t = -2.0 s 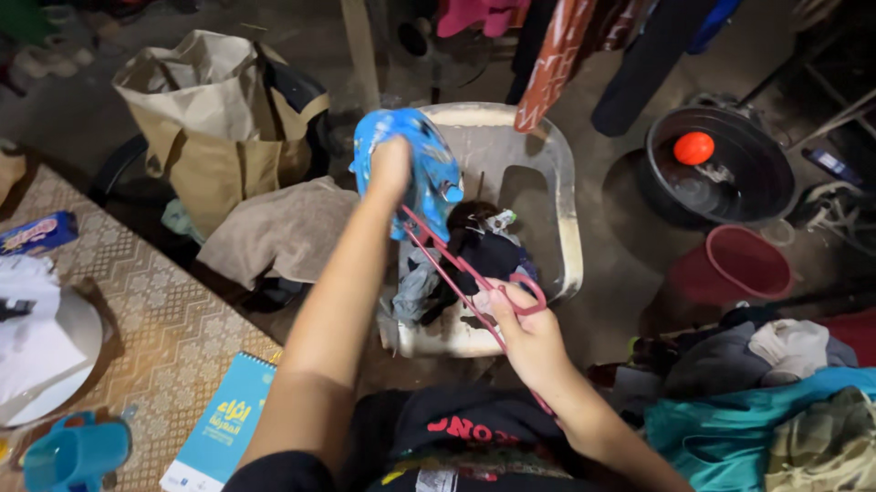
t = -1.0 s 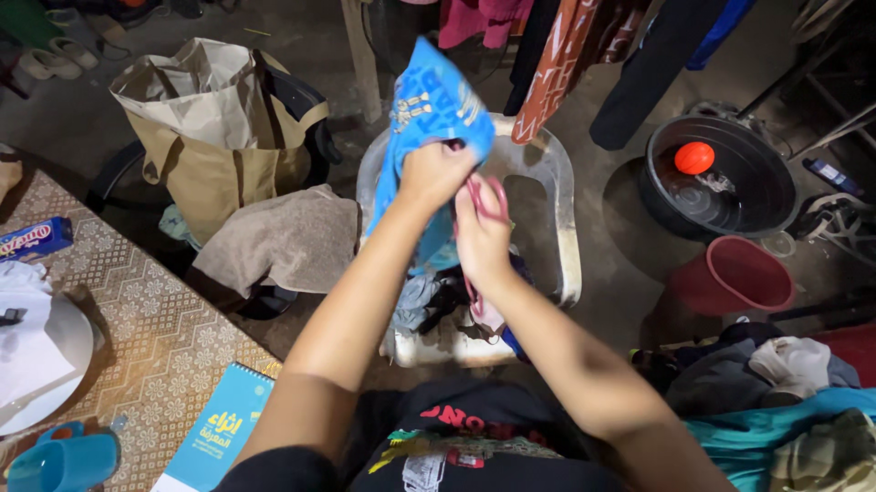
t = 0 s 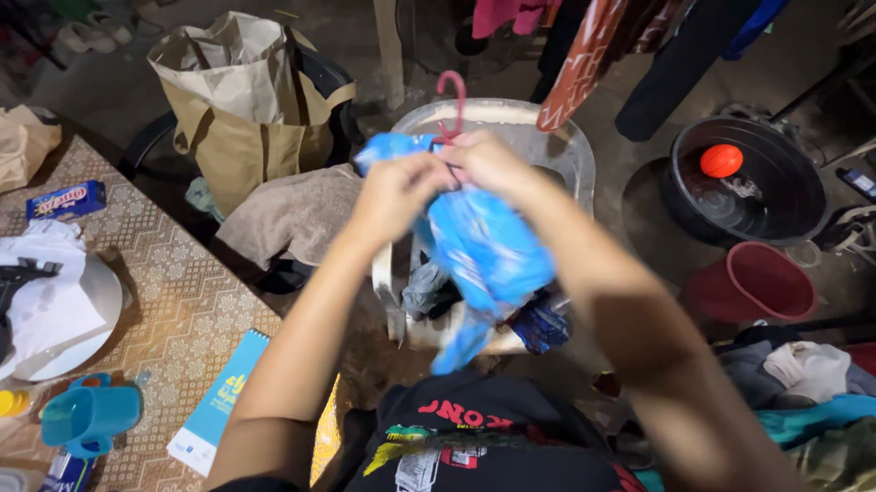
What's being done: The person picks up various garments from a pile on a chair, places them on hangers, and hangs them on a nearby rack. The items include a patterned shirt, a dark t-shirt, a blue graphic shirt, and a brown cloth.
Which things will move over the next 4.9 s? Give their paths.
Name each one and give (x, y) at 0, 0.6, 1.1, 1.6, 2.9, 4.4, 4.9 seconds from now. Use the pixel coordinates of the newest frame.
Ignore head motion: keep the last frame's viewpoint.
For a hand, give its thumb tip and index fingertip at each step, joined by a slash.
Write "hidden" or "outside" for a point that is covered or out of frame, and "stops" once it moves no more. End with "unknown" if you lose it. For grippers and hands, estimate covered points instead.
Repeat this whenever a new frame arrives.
blue patterned child's shirt: (479, 246) (545, 225) (507, 194) (484, 195) outside outside hidden
dark pink plastic hanger: (452, 130) (617, 61) (530, 50) (521, 70) outside hidden hidden
left hand: (434, 172)/(432, 160) (382, 61)/(362, 49) (465, 218)/(473, 212) (412, 195)/(442, 163) outside outside (469, 140)/(482, 154)
right hand: (438, 153)/(433, 162) (626, 71)/(609, 107) (493, 93)/(500, 70) (480, 111)/(495, 95) outside outside (542, 195)/(534, 195)

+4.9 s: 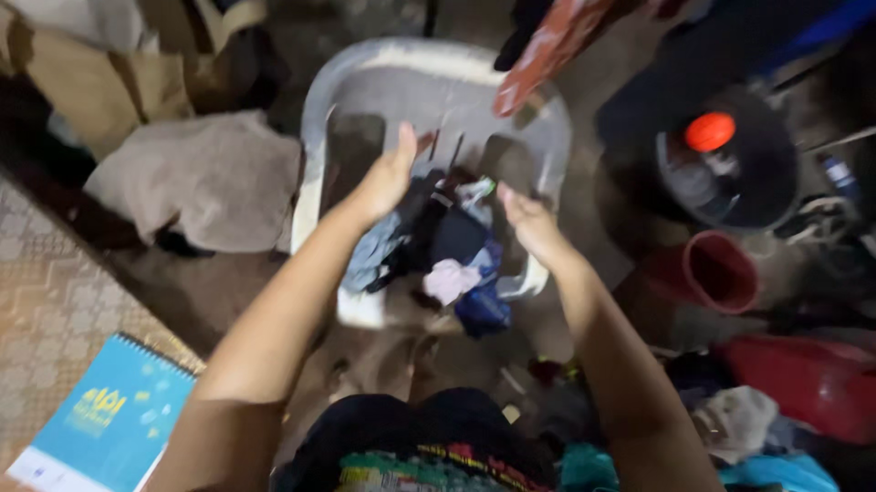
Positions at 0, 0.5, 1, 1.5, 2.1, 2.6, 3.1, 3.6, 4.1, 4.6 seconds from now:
brown bra: hidden (456, 175) (456, 175) (454, 179) (466, 199) (443, 209) (480, 172) (499, 123) (329, 206) (71, 463)
dark navy bra: (458, 235) (447, 236) (448, 216) (393, 216) (399, 233) (381, 238) (389, 239) (396, 222) (274, 210) outside
left hand: (411, 133)/(434, 142) (394, 274)/(391, 276) (409, 250)/(406, 246) (379, 216)/(383, 217) (393, 244)/(400, 234) (412, 265)/(398, 242) (419, 278)/(406, 250) (428, 257)/(410, 229) (376, 281)/(338, 205) outside/(132, 470)
right hand: (507, 198)/(498, 191) (452, 249)/(477, 240) (442, 228)/(451, 220) (445, 192)/(454, 186) (472, 196)/(469, 194) (491, 190)/(478, 188) (545, 137)/(523, 127) (641, 43)/(586, 32) (383, 20)/(337, 87) (27, 311)/(29, 328)

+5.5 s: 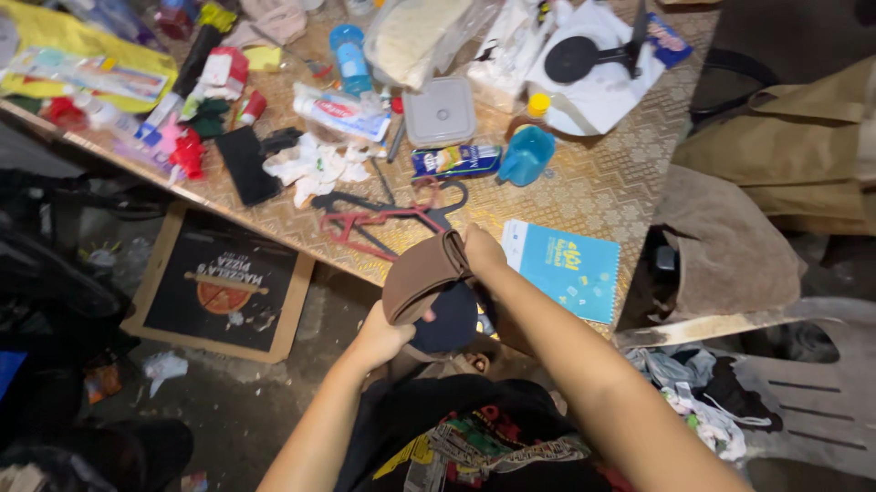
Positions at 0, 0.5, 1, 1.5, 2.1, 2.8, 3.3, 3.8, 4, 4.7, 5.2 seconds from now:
pink plastic hanger: (390, 223) (843, 178) outside (846, 300) outside outside outside outside outside outside outside
brown bra: (422, 276) (663, 305) (665, 287) (692, 268) (752, 285) (752, 290) (741, 315) (713, 321) (749, 301) outside (807, 317)
dark navy bra: (449, 321) (557, 258) (662, 196) hidden hidden hidden hidden hidden hidden (659, 247) (652, 253)
left hand: (410, 332)/(423, 316) (578, 299)/(623, 272) (664, 205)/(644, 191) (729, 233)/(739, 218) (769, 281)/(822, 253) (784, 267)/(774, 267) (764, 311)/(796, 269) (778, 276)/(764, 285) (762, 244)/(782, 249) (657, 279)/(661, 227) (662, 228)/(639, 197)
right hand: (461, 239)/(466, 240) (732, 258)/(751, 260) (797, 372)/(791, 374) (762, 354)/(749, 353) (805, 343)/(783, 336) outside (859, 368)/(852, 374) (799, 344)/(797, 357) (846, 358)/(823, 366) outside outside/(860, 395)

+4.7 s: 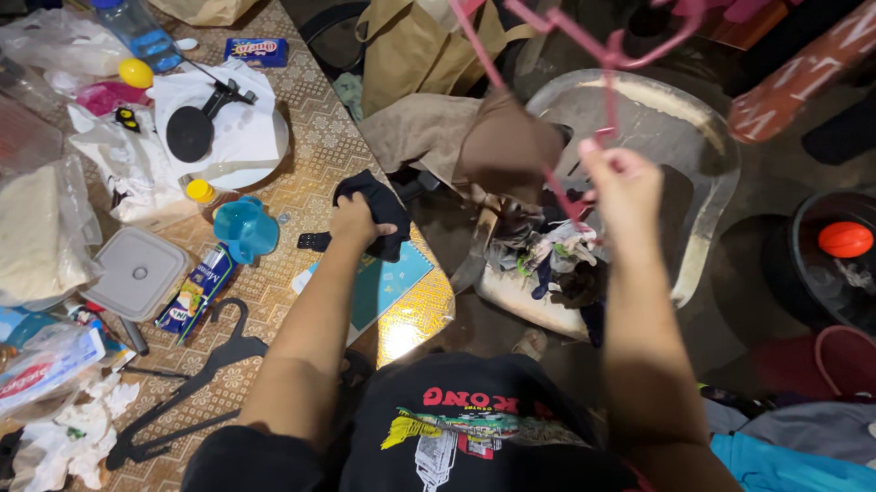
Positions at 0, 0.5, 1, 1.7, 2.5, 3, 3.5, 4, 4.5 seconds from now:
pink plastic hanger: (561, 75) (503, 116) (496, 113) (523, 111) (516, 205) (513, 227) (523, 251) (539, 236) (583, 156)
brown bra: (504, 157) (459, 183) (455, 178) (500, 248) (478, 247) (478, 275) (485, 291) (489, 293) (558, 285)
dark navy bra: (372, 212) (376, 217) (375, 223) (390, 217) (479, 156) (493, 167) (510, 192) (489, 225) (518, 215)
left hand: (394, 232)/(360, 198) (361, 197)/(326, 193) (358, 196)/(345, 189) (381, 173)/(386, 186) (483, 140)/(524, 89) (485, 162)/(529, 103) (507, 184)/(560, 134) (498, 216)/(549, 192) (541, 187)/(568, 152)
right hand: (588, 148)/(586, 169) (529, 180)/(520, 196) (535, 184)/(516, 198) (558, 188)/(540, 198) (516, 233)/(508, 249) (512, 242)/(506, 261) (526, 256)/(516, 262) (538, 257)/(526, 269) (612, 233)/(607, 242)

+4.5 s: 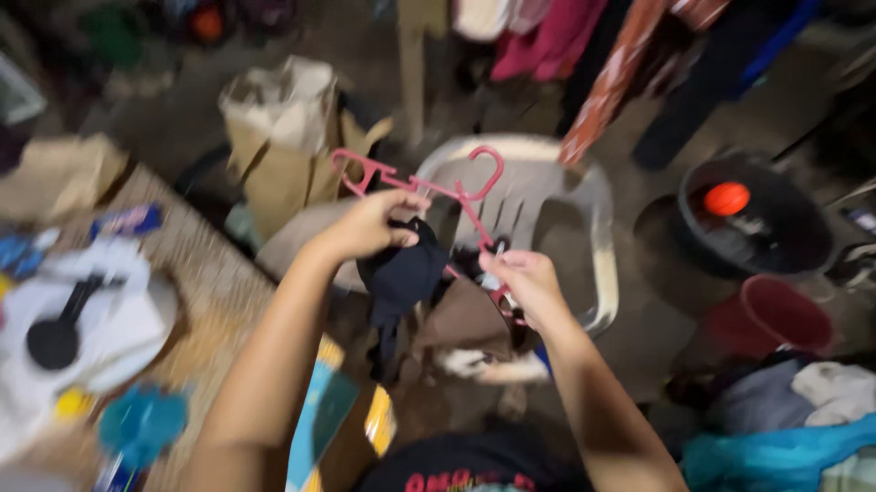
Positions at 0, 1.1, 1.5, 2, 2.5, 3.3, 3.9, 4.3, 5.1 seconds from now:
pink plastic hanger: (438, 205) outside hidden outside hidden hidden hidden hidden hidden
brown bra: (463, 321) outside outside outside hidden hidden hidden hidden hidden
dark navy bra: (404, 273) outside outside hidden hidden hidden hidden hidden hidden
olive green garment: (522, 311) (522, 311) (522, 311) (522, 311) (522, 311) (522, 311) (510, 292) (543, 213) (591, 165)
left hand: (413, 243)/(424, 207) outside outside outside outside (461, 296)/(463, 299) (483, 294)/(487, 282) (495, 308)/(508, 286) (517, 199)/(506, 192)
right hand: (487, 259)/(488, 268) outside unknown

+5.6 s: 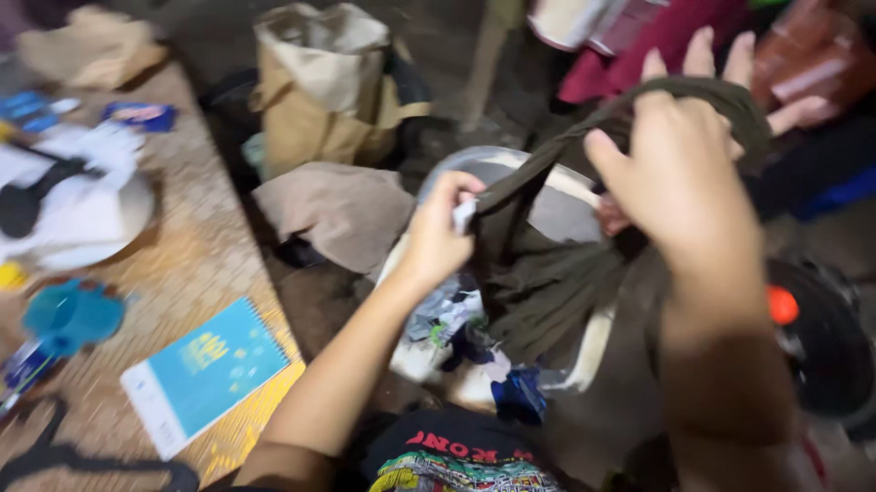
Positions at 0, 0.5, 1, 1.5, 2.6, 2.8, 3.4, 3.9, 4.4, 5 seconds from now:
olive green garment: (561, 239) (304, 368) (182, 476) (259, 394) (387, 306) (432, 259) (579, 262) (549, 263) (508, 269) (691, 290)
black plastic hanger: (68, 458) (68, 458) outside (44, 490) (540, 265) (618, 319) (711, 206) (691, 207) (598, 149) outside
left hand: (465, 228)/(471, 186) (281, 321)/(283, 297) (127, 464)/(148, 461) (151, 461)/(169, 461) (436, 165)/(434, 154) (487, 109)/(496, 99) (585, 170)/(597, 160) (471, 244)/(472, 235) (520, 262)/(518, 243) (802, 201)/(814, 215)
right hand: (589, 139)/(643, 67) (285, 324)/(301, 318) (116, 461)/(133, 450) (159, 446)/(147, 434) (556, 295)/(553, 306) (630, 339)/(626, 369) (705, 215)/(672, 191) (828, 71)/(783, 51) (663, 64)/(652, 85) outside/(869, 189)

